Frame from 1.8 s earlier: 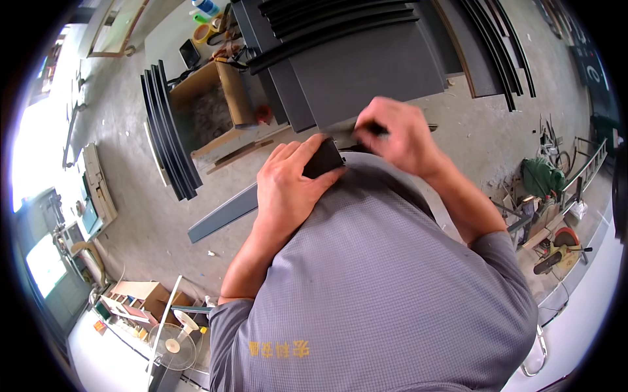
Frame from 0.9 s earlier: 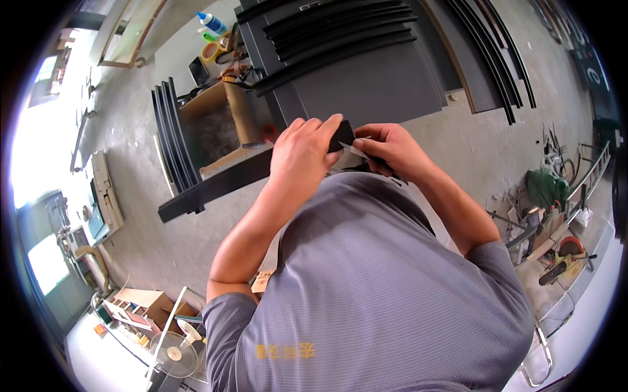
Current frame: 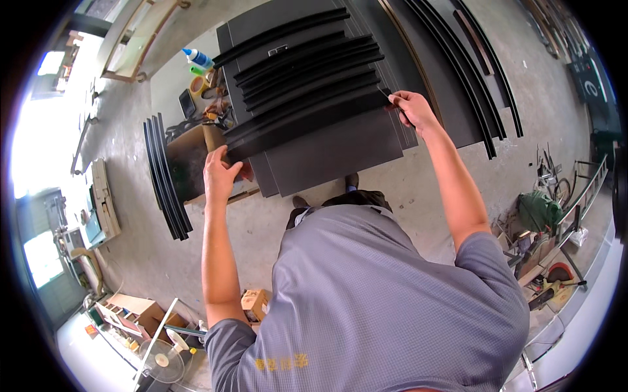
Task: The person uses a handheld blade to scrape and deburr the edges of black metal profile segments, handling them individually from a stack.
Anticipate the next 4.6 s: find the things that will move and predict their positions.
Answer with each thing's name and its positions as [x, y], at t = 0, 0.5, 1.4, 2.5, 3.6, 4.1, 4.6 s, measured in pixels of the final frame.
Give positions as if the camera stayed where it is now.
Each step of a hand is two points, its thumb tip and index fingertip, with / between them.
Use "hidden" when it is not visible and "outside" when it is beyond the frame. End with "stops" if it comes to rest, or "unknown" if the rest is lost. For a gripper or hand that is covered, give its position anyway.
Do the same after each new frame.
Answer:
black metal profile segment: [169, 176] [169, 176] [181, 175] [237, 244] [236, 244] [233, 239] [233, 237]
scraping blade with black handle: [397, 108] [403, 106] [347, 182] [311, 193] [323, 196] [306, 202] [304, 203]
left hand: [238, 165]/[226, 148] [251, 160]/[244, 148] [189, 181]/[183, 170] [277, 223]/[270, 205] [275, 226]/[268, 208] [278, 224]/[262, 221] [278, 224]/[261, 221]
right hand: [391, 97]/[388, 102] [398, 98]/[403, 87] [345, 150]/[337, 171] [306, 193]/[308, 193] [309, 193]/[307, 189] [294, 206]/[292, 199] [291, 209]/[290, 202]

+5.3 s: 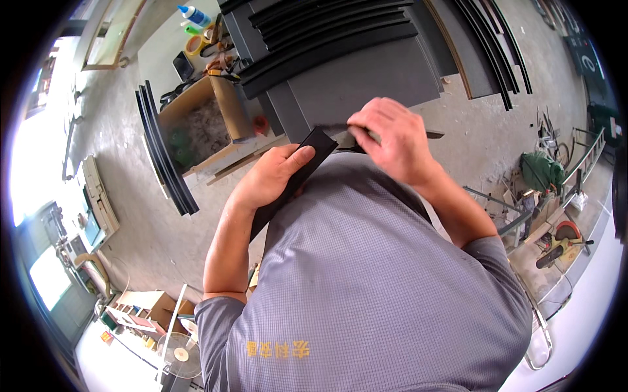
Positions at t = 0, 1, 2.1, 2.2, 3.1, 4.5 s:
black metal profile segment: [272, 201] [270, 202] [263, 189] [263, 189] [267, 197] [266, 201]
scraping blade with black handle: [373, 130] [358, 122] [367, 118] [370, 125] [361, 139] [357, 132]
left hand: [312, 145]/[309, 168] [305, 151]/[306, 169] [294, 150]/[291, 149] [305, 156]/[293, 147] [313, 161]/[299, 159] [314, 164]/[301, 157]
right hand: [356, 128]/[358, 124] [343, 132]/[344, 126] [362, 118]/[365, 120] [358, 125]/[361, 128] [343, 136]/[348, 134] [344, 130]/[348, 127]

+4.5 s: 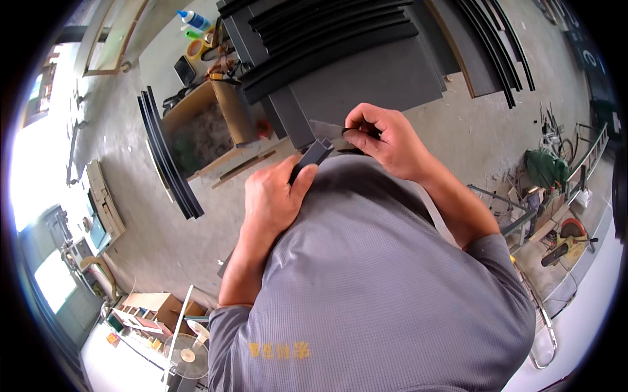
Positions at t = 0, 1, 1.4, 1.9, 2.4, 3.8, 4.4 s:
black metal profile segment: [269, 204] [270, 202] [271, 201] [275, 201] [275, 203] [262, 207] [256, 214]
scraping blade with black handle: [358, 133] [358, 140] [353, 132] [356, 142] [355, 146] [365, 128] [364, 148]
left hand: [316, 167]/[303, 159] [319, 169]/[309, 160] [313, 170]/[305, 160] [319, 175]/[294, 167] [325, 177]/[303, 162] stops
right hand: [345, 132]/[349, 129] [340, 141]/[345, 139] [338, 138]/[343, 133] [341, 141]/[344, 138] [341, 149]/[344, 143] [344, 133]/[349, 124] [350, 152]/[353, 145]

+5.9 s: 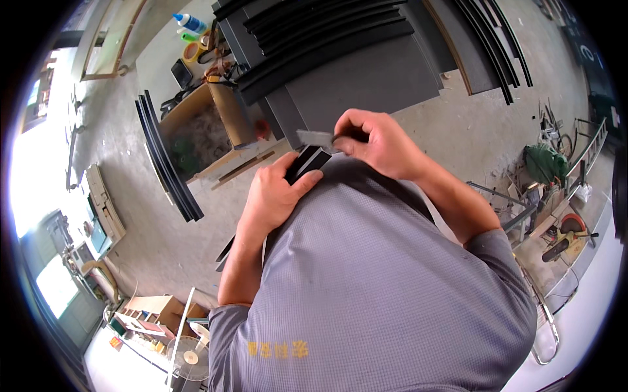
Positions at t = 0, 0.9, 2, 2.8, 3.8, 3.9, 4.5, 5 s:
black metal profile segment: [267, 206] [250, 208] [162, 200] [286, 122] [278, 163] [277, 163] [272, 172] [273, 180]
scraping blade with black handle: [349, 141] [363, 151] [366, 119] [392, 123] [407, 137] [404, 138] [401, 125] [383, 129]
left hand: [320, 171]/[303, 164] [316, 179]/[299, 152] [69, 317]/[66, 280] [263, 126]/[281, 132] [335, 159]/[334, 124] [333, 158]/[332, 124] [319, 170]/[318, 132] [313, 178]/[314, 139]
right hand: [337, 144]/[341, 140] [348, 158]/[350, 152] [359, 116]/[359, 118] [383, 112]/[384, 115] [396, 131]/[400, 130] [392, 133]/[396, 133] [387, 122]/[390, 121] [371, 128]/[373, 125]

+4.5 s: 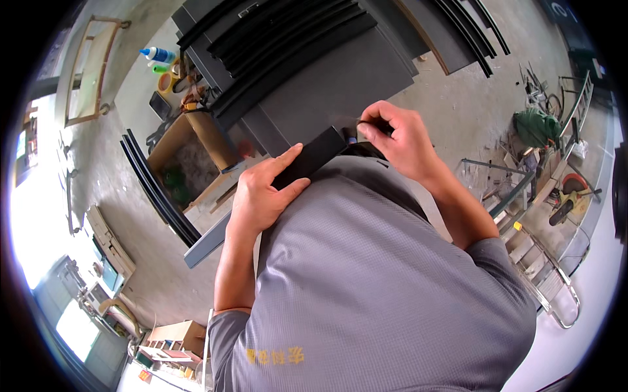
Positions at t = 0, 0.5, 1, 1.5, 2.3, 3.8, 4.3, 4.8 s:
black metal profile segment: [259, 196] [261, 203] [269, 199] [272, 200] [264, 203] [264, 215] [270, 216] [271, 217]
scraping blade with black handle: [377, 126] [360, 133] [355, 146] [358, 151] [359, 125] [349, 126] [325, 137] [327, 128]
left hand: [304, 186]/[297, 148] [299, 194]/[293, 156] [299, 200]/[292, 159] [299, 203]/[293, 164] [276, 184]/[276, 169] [278, 190]/[277, 190] [278, 193]/[283, 193] [280, 192]/[284, 192]
right hand: [362, 126]/[365, 125] [348, 135]/[350, 131] [339, 148]/[341, 144] [339, 152]/[343, 149] [350, 127]/[355, 123] [336, 129]/[339, 124] [310, 136]/[314, 131] [311, 139]/[317, 132]

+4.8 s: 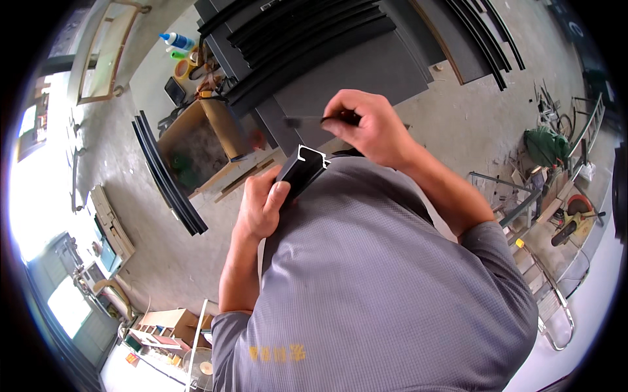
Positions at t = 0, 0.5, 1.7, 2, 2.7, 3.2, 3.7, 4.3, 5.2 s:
black metal profile segment: [276, 204] [272, 220] [272, 217] [272, 217] [270, 220] [259, 232] [260, 232] [261, 233] [270, 215]
scraping blade with black handle: [339, 120] [351, 130] [349, 131] [347, 125] [372, 146] [379, 148] [376, 149] [379, 158] [353, 140]
left hand: [288, 179]/[291, 181] [290, 170]/[296, 204] [291, 173]/[298, 204] [292, 174]/[297, 204] [299, 183]/[293, 200] [307, 198]/[290, 206] [309, 200]/[291, 208] [310, 202]/[290, 210] [295, 194]/[278, 198]
right hand: [323, 128]/[330, 123] [336, 133]/[342, 129] [344, 146]/[337, 149] [347, 142]/[341, 141] [368, 158]/[360, 154] [375, 164]/[366, 160] [378, 160]/[367, 156] [380, 168]/[373, 165] [343, 139]/[342, 137]

